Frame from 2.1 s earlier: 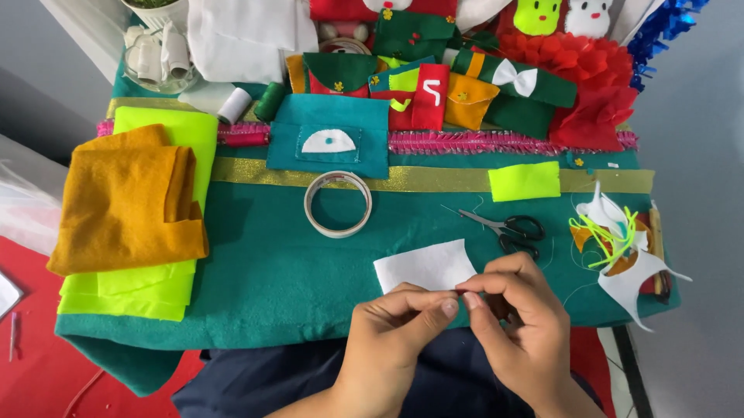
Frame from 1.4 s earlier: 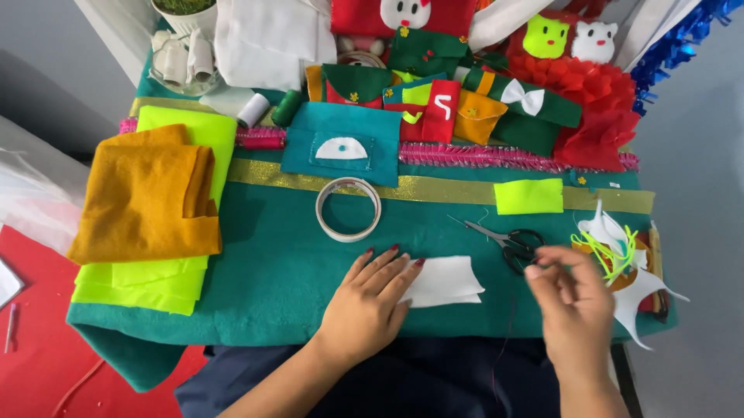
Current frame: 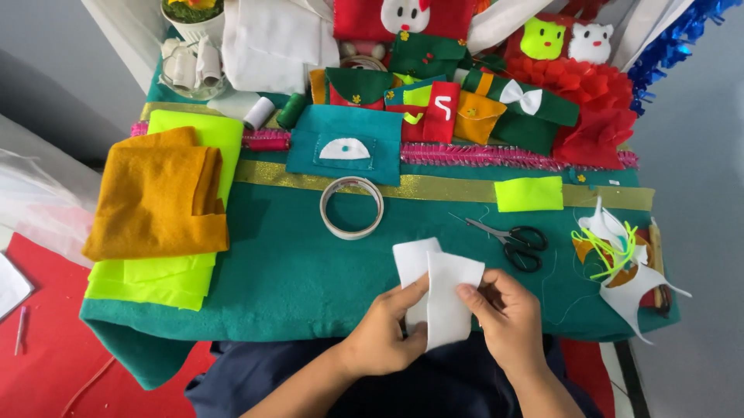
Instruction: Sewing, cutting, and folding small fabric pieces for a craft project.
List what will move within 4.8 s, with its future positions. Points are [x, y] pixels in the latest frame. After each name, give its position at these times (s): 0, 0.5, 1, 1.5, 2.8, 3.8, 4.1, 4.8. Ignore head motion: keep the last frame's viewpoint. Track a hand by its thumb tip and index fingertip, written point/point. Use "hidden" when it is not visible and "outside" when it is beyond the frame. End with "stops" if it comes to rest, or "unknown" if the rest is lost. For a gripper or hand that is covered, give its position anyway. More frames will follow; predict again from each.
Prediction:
white felt piece: [442, 294] [440, 307] [455, 301] [450, 275] [444, 284] [443, 326] [414, 250] [426, 277]
sewing needle with red thread: hidden hidden hidden hidden hidden hidden [519, 228] [519, 243]
left hand: [420, 326]/[445, 267] [441, 338]/[411, 247] [439, 339]/[407, 239] [412, 297]/[413, 264] [405, 289]/[415, 261] [455, 319]/[456, 304] [407, 240]/[421, 228] [438, 275]/[426, 237]
right hand: [462, 289]/[463, 290] [453, 291]/[461, 295] [469, 277]/[472, 274] [480, 282]/[475, 261] [496, 263]/[487, 257] [460, 300]/[453, 292] [525, 230]/[517, 224] [526, 257]/[533, 241]

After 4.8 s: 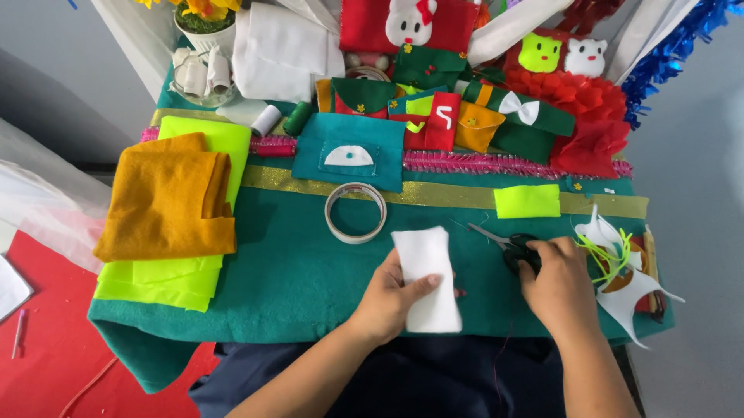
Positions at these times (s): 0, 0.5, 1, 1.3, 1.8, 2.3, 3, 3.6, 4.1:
white felt piece: [428, 280] [434, 291] [424, 290] [423, 294] [427, 302] [433, 292] [431, 278] [423, 259] [422, 261]
black-handled scissors: [511, 245] [538, 239] [494, 322] [517, 262] [507, 266] [512, 267] [511, 254] [480, 300] [497, 257]
left hand: [439, 277]/[428, 241] [449, 286]/[453, 283] [438, 294]/[454, 279] [436, 295]/[445, 258] [438, 308]/[452, 255] [429, 270]/[436, 226] [422, 270]/[416, 268] [410, 248]/[416, 242] [407, 247]/[403, 248]
right hand: [525, 262]/[532, 247] [532, 262]/[553, 239] [490, 343]/[488, 332] [489, 283]/[506, 278] [474, 287]/[485, 275] [476, 285]/[490, 272] [483, 271]/[504, 263] [466, 309]/[476, 319] [467, 277]/[483, 263]

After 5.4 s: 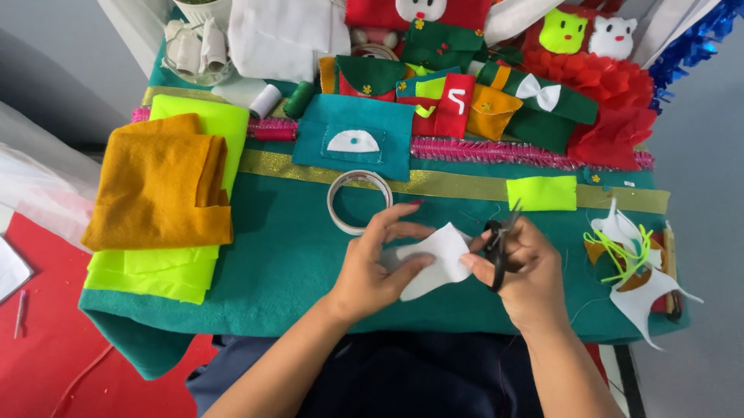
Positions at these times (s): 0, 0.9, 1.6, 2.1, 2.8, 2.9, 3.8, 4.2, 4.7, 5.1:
white felt piece: [432, 261] [444, 273] [448, 274] [438, 276] [438, 278] [438, 279] [444, 290] [442, 293] stops
black-handled scissors: [500, 244] [482, 241] [541, 265] [506, 317] [504, 325] [507, 322] [500, 316] [500, 319] stops
left hand: [431, 258]/[415, 207] [442, 254]/[448, 250] [448, 298]/[454, 216] [437, 286]/[457, 287] [438, 288]/[458, 290] [438, 289]/[457, 290] [439, 299]/[471, 300] [436, 299]/[469, 301] stops
right hand: [459, 259]/[482, 239] [452, 251]/[475, 240] [495, 281]/[512, 277] [504, 345]/[494, 334] [515, 352]/[497, 349] [520, 350]/[498, 343] [494, 346]/[495, 342] [493, 350]/[500, 343] stops

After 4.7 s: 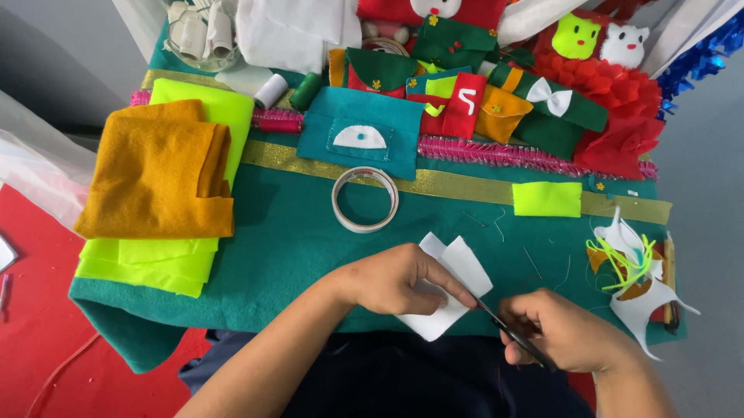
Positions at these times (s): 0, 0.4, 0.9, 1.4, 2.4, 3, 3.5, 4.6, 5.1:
white felt piece: [448, 297] [447, 299] [448, 305] [451, 312] [447, 307] [444, 309] [444, 311] [421, 287] [425, 294]
black-handled scissors: [503, 325] [501, 326] [496, 329] [494, 332] [493, 327] [488, 326] [482, 324] [507, 267] [511, 261]
left hand: [440, 303]/[474, 306] [440, 302]/[473, 306] [439, 306]/[473, 311] [443, 317]/[476, 325] [439, 309]/[475, 318] [436, 319]/[471, 319] [435, 324]/[467, 327] [424, 255]/[413, 202] [433, 269]/[421, 229]
right hand: [494, 356]/[507, 347] [491, 357]/[503, 351] [490, 357]/[497, 353] [488, 358]/[478, 347] [475, 351]/[490, 343] [479, 351]/[491, 345] [477, 349]/[476, 343] [502, 289]/[509, 272] [510, 281]/[530, 272]

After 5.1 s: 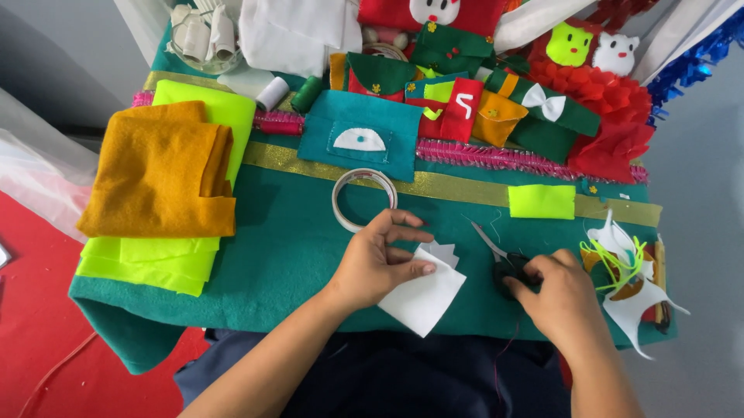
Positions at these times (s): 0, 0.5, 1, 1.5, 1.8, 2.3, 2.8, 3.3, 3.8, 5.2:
white felt piece: [423, 293] [425, 302] [433, 297] [444, 309] [442, 307] [440, 310] [440, 315] [440, 319] [441, 319] [439, 327]
black-handled scissors: [507, 262] [543, 253] [509, 326] [507, 331] [504, 330] [504, 335] [505, 337] [502, 338] [502, 337] [492, 339]
left hand: [432, 269]/[420, 229] [419, 302]/[401, 235] [424, 281]/[407, 270] [438, 288]/[452, 291] [443, 298]/[453, 293] [448, 327]/[467, 313] [449, 335]/[468, 318] [449, 343]/[470, 322] [449, 346]/[472, 322] [450, 352]/[473, 332]
right hand: [506, 281]/[526, 272] [532, 275]/[533, 261] [499, 358]/[502, 334] [494, 362]/[500, 348] [496, 367]/[503, 347] [495, 374]/[510, 351] [496, 376]/[512, 353] [492, 377]/[510, 353] [492, 377]/[512, 351] [483, 376]/[502, 349]

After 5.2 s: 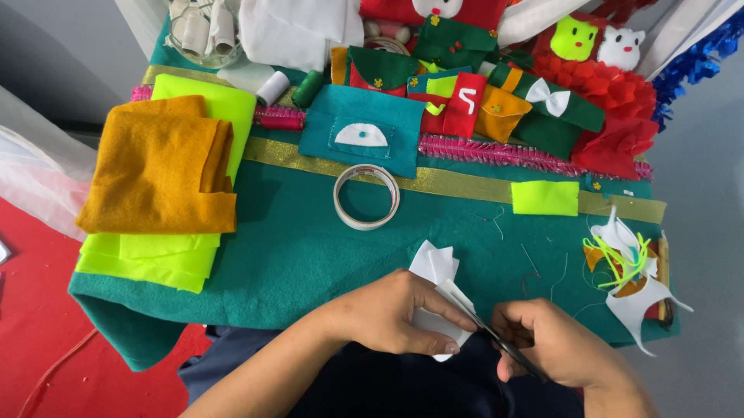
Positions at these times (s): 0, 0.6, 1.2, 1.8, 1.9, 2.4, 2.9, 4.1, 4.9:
black-handled scissors: [494, 337] [494, 339] [493, 339] [492, 338] [492, 338] [491, 337] [488, 332] [483, 326] [484, 328]
left hand: [452, 351]/[476, 331] [453, 357]/[475, 337] [455, 355]/[474, 336] [456, 357]/[475, 337] [457, 358]/[476, 335] [458, 355]/[478, 337] [454, 339]/[476, 331] [440, 337]/[470, 331] [439, 335]/[470, 329]
right hand: [485, 374]/[504, 347] [483, 375]/[497, 348] [485, 377]/[490, 349] [485, 368]/[496, 348] [487, 369]/[496, 347] [488, 368]/[497, 348] [476, 354]/[499, 341] [472, 359]/[494, 342] [468, 350]/[495, 340]

